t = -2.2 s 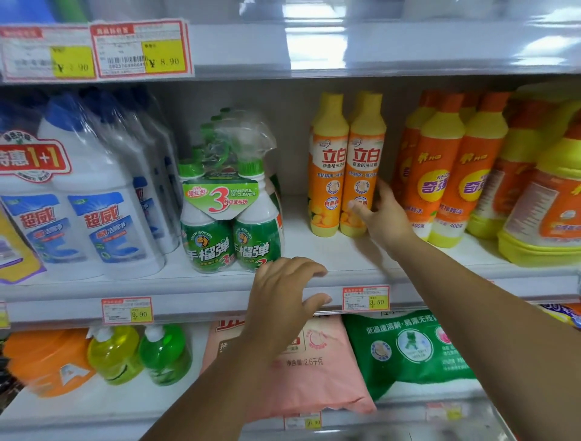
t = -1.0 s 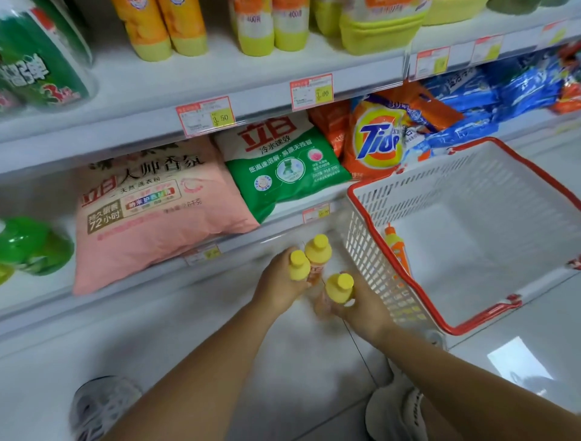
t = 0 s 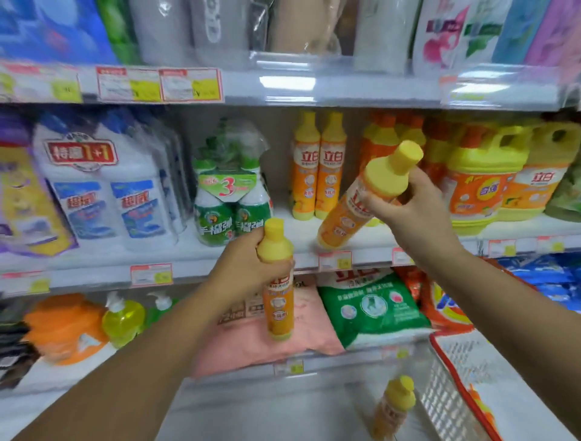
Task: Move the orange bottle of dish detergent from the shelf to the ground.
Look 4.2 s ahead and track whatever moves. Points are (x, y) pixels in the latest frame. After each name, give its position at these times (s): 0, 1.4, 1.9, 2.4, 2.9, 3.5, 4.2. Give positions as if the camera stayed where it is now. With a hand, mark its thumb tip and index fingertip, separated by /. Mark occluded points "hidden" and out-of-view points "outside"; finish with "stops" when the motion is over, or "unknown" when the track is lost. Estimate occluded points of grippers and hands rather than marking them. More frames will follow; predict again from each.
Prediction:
orange dish detergent bottle with yellow cap: (368, 196) (309, 173) stops
orange dish detergent bottle with yellow cap: (277, 279) (262, 272) (274, 254) (340, 194) (345, 179) (339, 173) (332, 175)
left hand: (296, 264)/(285, 244) (277, 248)/(265, 229) (288, 233)/(275, 210) (317, 222)/(300, 194) (305, 254)/(299, 236) (304, 254)/(298, 241) (300, 253)/(297, 235)
right hand: (359, 195)/(372, 174) (298, 204)/(312, 183) (298, 268)/(306, 229) (324, 230)/(338, 198) (331, 208)/(345, 181) (329, 214)/(345, 191) (356, 207)/(366, 187)

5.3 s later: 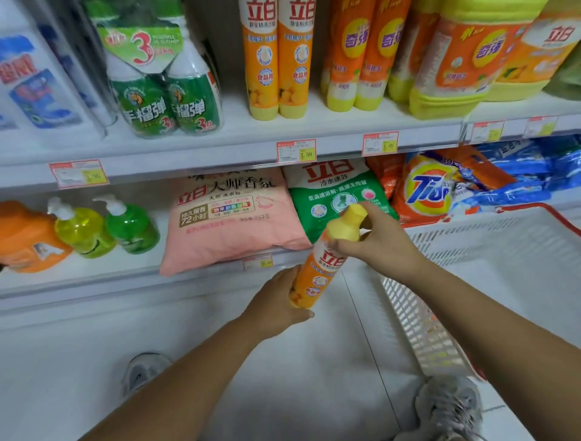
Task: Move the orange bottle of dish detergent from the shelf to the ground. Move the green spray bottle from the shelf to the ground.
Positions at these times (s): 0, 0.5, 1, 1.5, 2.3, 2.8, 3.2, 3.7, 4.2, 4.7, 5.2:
orange dish detergent bottle with yellow cap: (327, 257) (326, 76) (282, 12) (262, 11) outside stops
green and white spray bottle twin pack: (159, 64) (159, 64) (159, 64) (159, 64) (165, 62) (171, 61) (204, 115) (230, 216) (219, 238) (193, 233) (228, 261)
left hand: (316, 310)/(307, 268) (313, 188)/(304, 140) (245, 161)/(237, 129) (244, 160)/(238, 128) (166, 120)/(126, 85) (163, 143)/(133, 99) (186, 215)/(109, 120) (225, 350)/(169, 218) (195, 345)/(153, 232) (165, 331)/(113, 208) (157, 371)/(174, 257)
right hand: (330, 245)/(342, 222) (305, 141)/(321, 100) (281, 74)/(304, 32) (273, 73)/(302, 44) (183, 111)/(193, 56) (202, 124)/(209, 51) (201, 126)/outside (386, 54)/(293, 106) (284, 236)/(249, 184) (229, 245)/(194, 155) (214, 207)/(279, 168)

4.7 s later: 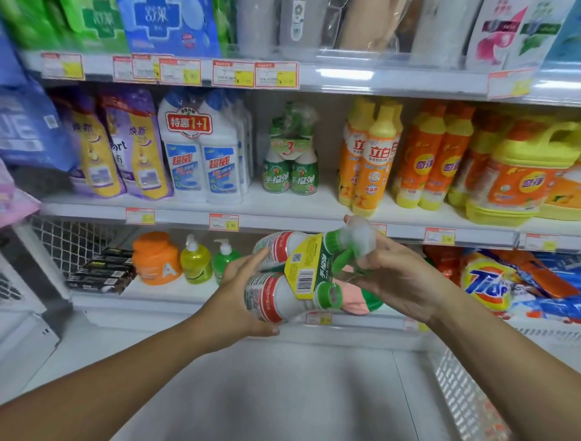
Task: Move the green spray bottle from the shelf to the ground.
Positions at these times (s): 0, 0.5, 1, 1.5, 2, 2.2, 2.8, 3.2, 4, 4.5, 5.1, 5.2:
green and white spray bottle twin pack: (302, 273) (325, 296) (306, 325) (292, 360) stops
green and white spray bottle twin pack: (290, 153) (290, 153) (290, 153) (290, 153) (290, 153) (290, 153) (286, 154) (288, 159) (316, 255) (331, 285) (305, 286) (301, 289)
left hand: (279, 333)/(269, 246) (298, 341)/(302, 282) (295, 341)/(292, 309) (279, 373)/(282, 346) (265, 328)/(269, 311) (272, 265)/(278, 252) (266, 225)/(261, 204) (267, 224)/(262, 205) (302, 312)/(289, 255) (301, 340)/(293, 271) (275, 336)/(282, 278) (270, 324)/(281, 282)
right hand: (358, 273)/(333, 225) (358, 252)/(381, 240) (308, 300)/(321, 291) (295, 345)/(301, 334) (294, 330)/(300, 322) (311, 259)/(311, 255) (289, 174)/(318, 150) (294, 185)/(312, 160) (349, 228)/(364, 175) (379, 276)/(374, 232) (371, 285)/(350, 230) (356, 270)/(351, 239)

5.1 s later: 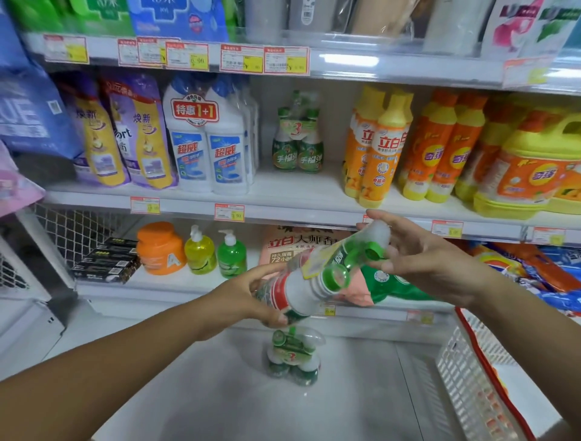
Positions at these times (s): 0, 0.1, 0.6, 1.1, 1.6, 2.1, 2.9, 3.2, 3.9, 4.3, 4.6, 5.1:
green and white spray bottle twin pack: (318, 275) (313, 278) (303, 338) (294, 376) stops
green and white spray bottle twin pack: (299, 135) (299, 135) (299, 135) (299, 135) (299, 135) (299, 135) (297, 143) (304, 148) (314, 227) (320, 245) (321, 250) (315, 249)
left hand: (284, 325)/(291, 268) (279, 314)/(289, 272) (285, 367)/(289, 332) (281, 388)/(281, 368) (267, 317)/(270, 303) (285, 211)/(283, 195) (285, 214)/(281, 197) (286, 201)/(265, 174) (300, 281)/(278, 234) (295, 294)/(275, 237) (292, 307)/(279, 234) (289, 305)/(279, 230)
right hand: (384, 275)/(361, 220) (367, 260)/(362, 230) (319, 307)/(320, 289) (306, 375)/(308, 359) (315, 327)/(314, 314) (308, 166)/(315, 151) (294, 169)/(312, 155) (308, 181)/(316, 149) (369, 202)/(352, 199) (373, 232)/(374, 205) (376, 256)/(366, 205) (373, 259)/(363, 204)

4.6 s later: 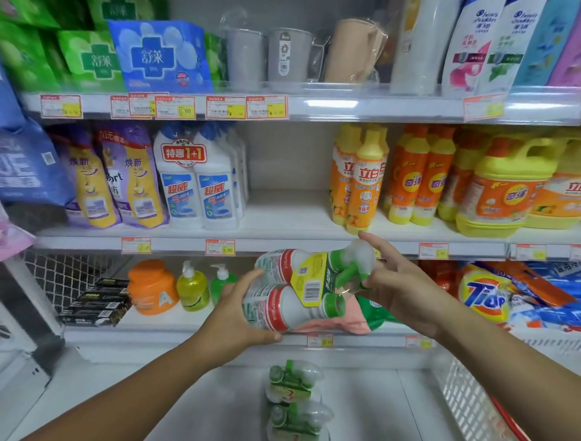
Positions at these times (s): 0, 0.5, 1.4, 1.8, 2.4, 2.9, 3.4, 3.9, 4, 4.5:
green and white spray bottle twin pack: (309, 284) (304, 282) (321, 244) (305, 182) (293, 180) (290, 169) (286, 172) stops
left hand: (284, 343)/(267, 268) (281, 342)/(267, 265) (306, 291)/(297, 257) (284, 214)/(271, 190) (280, 231)/(268, 207) (277, 235)/(270, 229) (269, 238)/(263, 220) (287, 426)/(280, 381) outside/(286, 397) outside/(271, 405)
right hand: (362, 287)/(350, 236) (360, 290)/(346, 235) (325, 296)/(335, 237) (301, 221)/(314, 182) (292, 209)/(313, 186) (289, 193)/(309, 178) (287, 202)/(300, 185) (312, 391)/(326, 372) (312, 438)/(321, 393) (301, 394)/(301, 377)

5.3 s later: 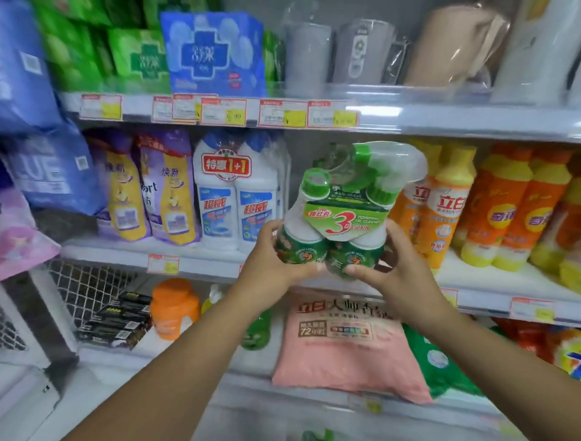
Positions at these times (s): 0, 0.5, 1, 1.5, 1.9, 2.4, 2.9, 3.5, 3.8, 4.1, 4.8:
green and white spray bottle twin pack: (318, 436) (318, 436) (318, 436) (318, 436) (318, 436) outside (348, 327) (342, 212) (335, 210) (335, 206) (329, 204)
green and white spray bottle twin pack: (345, 216) (334, 209) (335, 198) stops
left hand: (325, 268)/(293, 224) (324, 254)/(300, 227) (318, 269)/(309, 256) (303, 274)/(304, 254) outside/(302, 417) outside/(282, 427) (333, 388)/(311, 343) (332, 252)/(304, 223) (328, 250)/(297, 222) (328, 244)/(296, 218) (215, 252)/(199, 226)
right hand: (344, 271)/(360, 221) (341, 247)/(350, 217) (342, 227)/(359, 204) (349, 226)/(363, 205) outside/(353, 401) outside/(339, 417) (396, 344)/(396, 269) (348, 255)/(363, 214) (343, 251)/(366, 225) (343, 244)/(369, 220) (253, 205)/(283, 171)

